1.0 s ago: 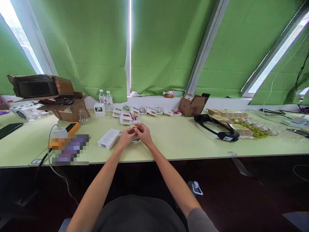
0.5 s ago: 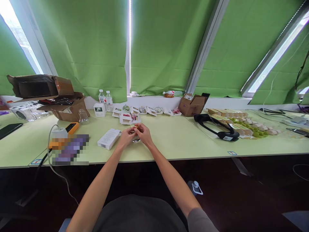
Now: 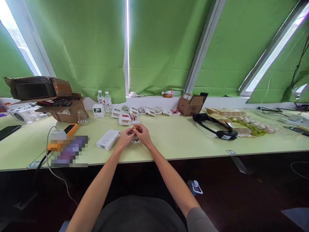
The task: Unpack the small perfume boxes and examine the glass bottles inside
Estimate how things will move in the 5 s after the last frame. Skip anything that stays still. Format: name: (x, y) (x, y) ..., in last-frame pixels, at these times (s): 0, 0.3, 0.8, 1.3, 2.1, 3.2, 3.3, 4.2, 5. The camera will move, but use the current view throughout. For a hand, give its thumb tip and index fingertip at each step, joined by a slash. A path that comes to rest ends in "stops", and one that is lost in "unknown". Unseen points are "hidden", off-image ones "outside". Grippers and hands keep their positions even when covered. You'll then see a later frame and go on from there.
glass perfume bottle with gold cap: (135, 138) (135, 138) (136, 138) (135, 138) (134, 137) (143, 130) stops
small white perfume box: (108, 139) (108, 139) (108, 139) (108, 139) (108, 139) (112, 138) (114, 137) (128, 135) (127, 132)
left hand: (137, 132)/(138, 130) (137, 132)/(139, 131) (137, 133)/(139, 131) (138, 134)/(138, 134) (135, 140)/(133, 130) (125, 139)/(121, 134) (125, 139)/(122, 133) (131, 140)/(125, 133) (127, 132)/(125, 128)
right hand: (135, 131)/(134, 127) (135, 131)/(134, 127) (134, 131)/(134, 128) (135, 130)/(135, 130) (136, 138)/(134, 132) (145, 130)/(147, 124) (146, 129)/(147, 124) (136, 142)/(134, 134) (137, 138)/(137, 126)

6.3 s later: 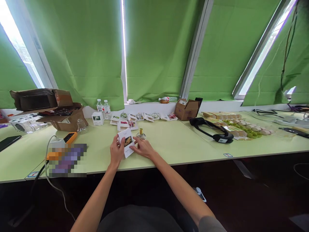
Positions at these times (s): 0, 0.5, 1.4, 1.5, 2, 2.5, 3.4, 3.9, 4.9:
left hand: (124, 139)/(122, 135) (125, 140)/(123, 137) (129, 143)/(128, 138) (129, 143)/(128, 138) (126, 141)/(126, 138) (126, 141)/(122, 133) (131, 143)/(123, 133) (131, 144)/(124, 133) (127, 142)/(122, 133)
right hand: (131, 148)/(133, 138) (132, 148)/(132, 135) (132, 149)/(132, 138) (132, 149)/(133, 140) (134, 149)/(133, 141) (135, 148)/(133, 139) (135, 141)/(133, 139) (137, 139)/(137, 144) (136, 140)/(135, 139)

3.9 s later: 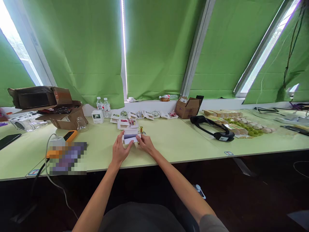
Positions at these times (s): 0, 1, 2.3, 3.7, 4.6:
right hand: (137, 137)/(138, 142) (137, 138)/(135, 137) (137, 136)/(137, 137) (142, 136)/(143, 126) (142, 138)/(142, 131)

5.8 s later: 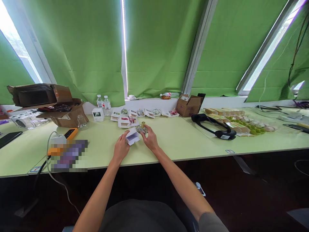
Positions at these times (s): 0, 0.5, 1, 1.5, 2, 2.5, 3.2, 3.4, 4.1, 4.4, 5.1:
glass perfume bottle with gold cap: (142, 129) (139, 131) (135, 136) (137, 132) (139, 131) (137, 132) (140, 131) (137, 133) (137, 132) (137, 134) (136, 135)
left hand: (127, 144)/(129, 132) (127, 143)/(129, 132) (127, 144)/(130, 132) (127, 144)/(131, 133) (127, 143)/(131, 135) (127, 144)/(130, 138) (128, 143)/(130, 138) (128, 143)/(131, 138) (128, 143)/(131, 137) stops
right hand: (142, 133)/(144, 125) (140, 135)/(141, 128) (136, 141)/(135, 133) (138, 137)/(139, 130) (139, 135)/(141, 129) (139, 137)/(140, 131) (140, 136)/(142, 129) (138, 139)/(141, 131) (139, 137)/(141, 130) (138, 139)/(138, 132) (138, 138)/(138, 132)

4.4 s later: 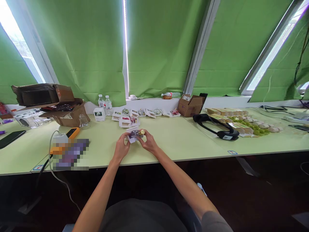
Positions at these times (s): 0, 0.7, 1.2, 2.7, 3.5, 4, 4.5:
glass perfume bottle with gold cap: (138, 134) (137, 134) (135, 134) (133, 134) (132, 136) (132, 138) (132, 139)
right hand: (138, 138)/(139, 132) (139, 138)/(139, 132) (138, 139)/(137, 132) (135, 138)/(133, 130) (134, 141)/(132, 135) (135, 142)/(131, 135) (132, 145)/(132, 137)

